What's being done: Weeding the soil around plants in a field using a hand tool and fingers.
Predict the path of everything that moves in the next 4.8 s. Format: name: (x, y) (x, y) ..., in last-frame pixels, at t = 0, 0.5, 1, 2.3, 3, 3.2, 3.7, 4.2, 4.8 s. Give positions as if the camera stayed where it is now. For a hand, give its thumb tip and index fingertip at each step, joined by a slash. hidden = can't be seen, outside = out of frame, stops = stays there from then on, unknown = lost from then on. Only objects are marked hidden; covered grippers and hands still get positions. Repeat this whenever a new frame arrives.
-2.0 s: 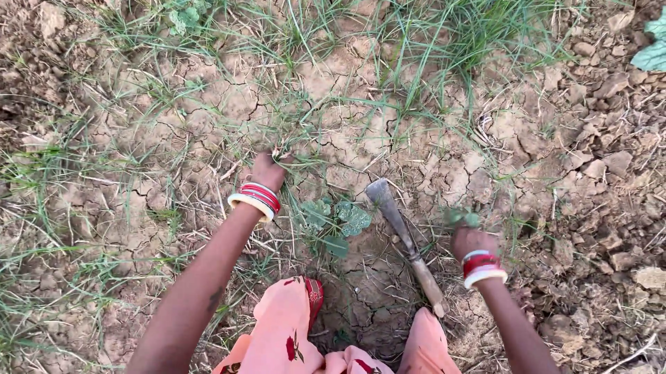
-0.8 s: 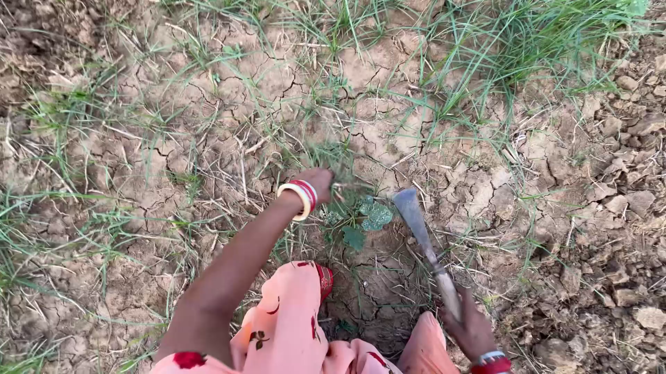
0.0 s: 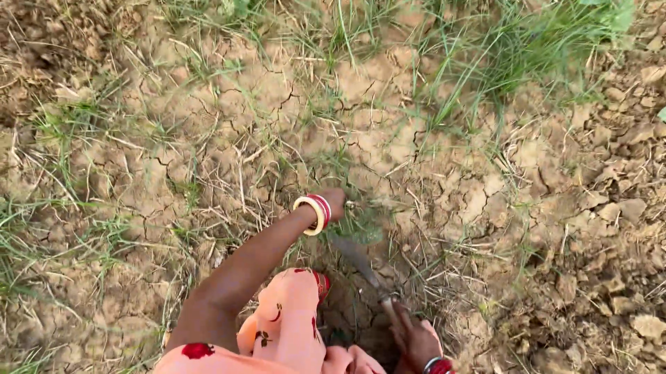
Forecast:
hand weeding blade with wooden handle: (375, 282) (433, 269) (418, 242) (418, 248) (420, 250) (420, 250) (420, 250) (420, 250) (364, 257)
bunch of grass weeds: (352, 203) (362, 207) (352, 217) (351, 216) (378, 243) (395, 272) (367, 222) (311, 161) (288, 160)
broad-leaved weed plant: (362, 226) (362, 226) (362, 226) (373, 260) (436, 293) (455, 323) (573, 330) hidden hidden
left hand: (333, 207)/(333, 203) (346, 202)/(348, 199) (341, 233)/(338, 232) (337, 234)/(336, 233) (373, 263)/(364, 254) (387, 286)/(378, 273) (360, 231)/(362, 221) (298, 167)/(296, 165) (273, 164)/(271, 165)
right hand: (393, 327)/(398, 300) (438, 323)/(451, 299) (403, 286)/(426, 269) (404, 286)/(424, 272) (400, 286)/(407, 265) (399, 291)/(401, 280) (543, 318)/(537, 314) (420, 292)/(429, 277) (399, 321)/(404, 279)

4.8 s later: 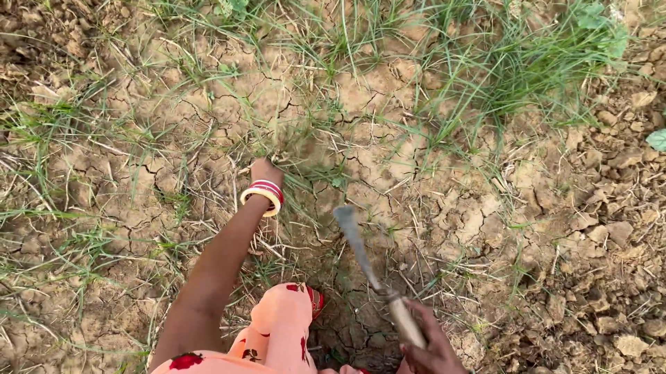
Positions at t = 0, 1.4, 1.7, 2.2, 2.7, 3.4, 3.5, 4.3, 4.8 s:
hand weeding blade with wooden handle: (373, 278) (401, 243) (402, 242) (403, 245) (401, 243) stops
bunch of grass weeds: (288, 166) (324, 150) (323, 152) (357, 226) (329, 165) (329, 169) (345, 194) (296, 166) (289, 166)
left hand: (273, 170)/(271, 170) (334, 167)/(333, 167) (332, 169)/(331, 171) (339, 235)/(339, 228) (324, 165)/(322, 167) (321, 173)/(318, 176) (333, 204)/(331, 205) (286, 171)/(284, 171) (280, 176)/(278, 179)
right hand: (404, 343)/(409, 299) (394, 298)/(414, 274) stops

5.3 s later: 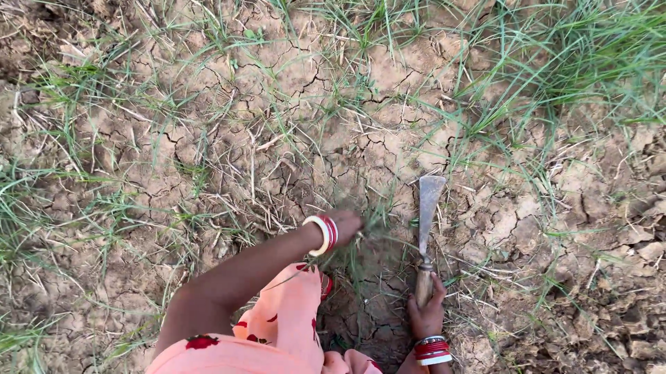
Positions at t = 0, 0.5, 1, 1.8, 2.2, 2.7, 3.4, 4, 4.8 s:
hand weeding blade with wooden handle: (424, 244) (423, 243) (421, 243) (421, 242) (422, 241) (424, 240) (363, 222) (334, 221) (414, 222)
bunch of grass weeds: (366, 226) (318, 146) (315, 138) (298, 143) (302, 121) (330, 179) (309, 209) (294, 197) (326, 180)
left hand: (346, 230)/(350, 226) (305, 151)/(302, 144) (300, 142)/(293, 134) (283, 146)/(281, 148) (291, 123)/(285, 113) (324, 182)/(313, 179) (304, 196)/(295, 195) (284, 188)/(280, 188) (310, 190)/(318, 182)
right hand: (411, 295)/(437, 275) (410, 293)/(435, 274) (409, 295)/(434, 275) (410, 294)/(435, 274) (410, 294)/(435, 274) (411, 298)/(437, 274) (374, 273)/(382, 240) (351, 274)/(350, 242) (403, 276)/(422, 265)

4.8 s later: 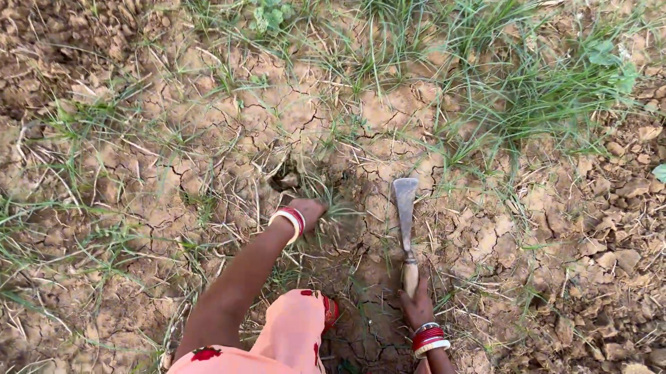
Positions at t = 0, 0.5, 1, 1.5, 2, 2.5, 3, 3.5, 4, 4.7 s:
hand weeding blade with wooden handle: (407, 241) (406, 243) (407, 241) (408, 243) (419, 214) (417, 218) (419, 221) (416, 253) (409, 297) (433, 263)
bunch of grass weeds: (327, 206) (321, 185) (351, 201) (399, 246) (385, 248) (357, 276) (356, 272) (338, 263) (368, 220) (452, 190)
left hand: (312, 215)/(319, 208) (322, 207)/(305, 193) (331, 213)/(346, 203) (383, 248)/(389, 244) (369, 252)/(370, 255) (340, 283)/(338, 282) (338, 285)/(340, 284) (337, 245)/(332, 235) (364, 194)/(365, 204) (436, 209)/(433, 198)
right hand: (401, 293)/(418, 281) (401, 292)/(416, 279) (398, 289)/(415, 282) (408, 299)/(426, 281) (416, 272)/(429, 257) (406, 269)/(419, 258) (401, 265)/(416, 251) (434, 308)/(440, 285) (440, 331)/(437, 326) (428, 309)/(447, 288)

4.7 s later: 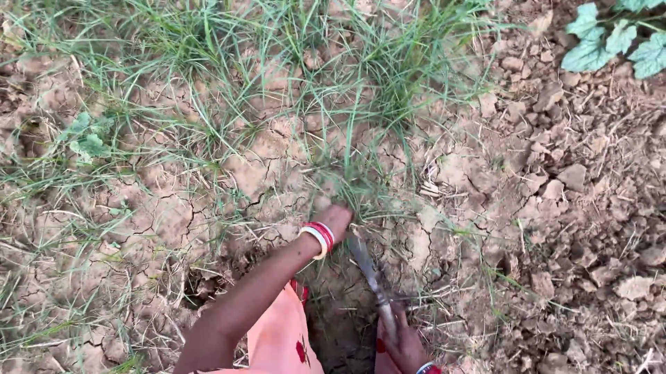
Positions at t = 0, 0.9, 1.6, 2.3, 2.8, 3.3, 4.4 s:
hand weeding blade with wooden handle: (374, 283) (373, 281) (369, 276) (365, 258) (360, 261) (376, 278) (365, 243)
bunch of grass weeds: (355, 202) (348, 196) (342, 208) (482, 238) (474, 228) (471, 244) (299, 203)
left hand: (348, 230)/(342, 220) (347, 230)/(333, 220) (334, 222)/(333, 215) (468, 245)/(463, 243) (461, 245)/(456, 242) (444, 249)/(439, 243) (297, 206)/(289, 200)
right hand: (385, 335)/(396, 302) (384, 331)/(393, 300) (384, 334)/(392, 301) (388, 335)/(397, 301) (387, 337)/(397, 302) (389, 330)/(398, 295) (385, 295)/(388, 257)

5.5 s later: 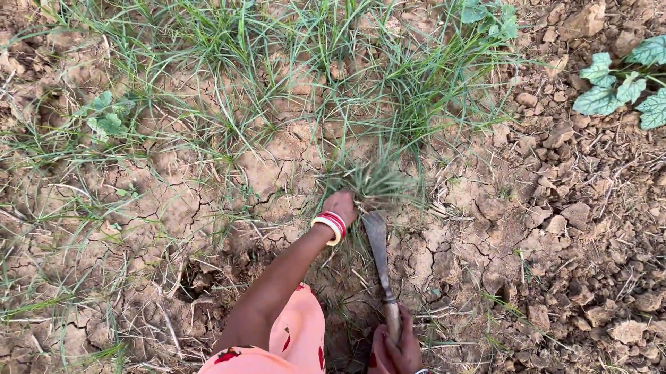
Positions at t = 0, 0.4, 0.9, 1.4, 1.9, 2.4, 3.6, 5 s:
bunch of grass weeds: (366, 189) (367, 203) (368, 174) (367, 173) (363, 169) (374, 199) (351, 167) (389, 183)
left hand: (351, 205)/(350, 201) (347, 224)/(346, 215) (347, 180)/(346, 176) (345, 181)/(343, 172) (343, 178)/(340, 177) (349, 218)/(345, 223) (331, 166)/(329, 169) (367, 184)/(365, 179)

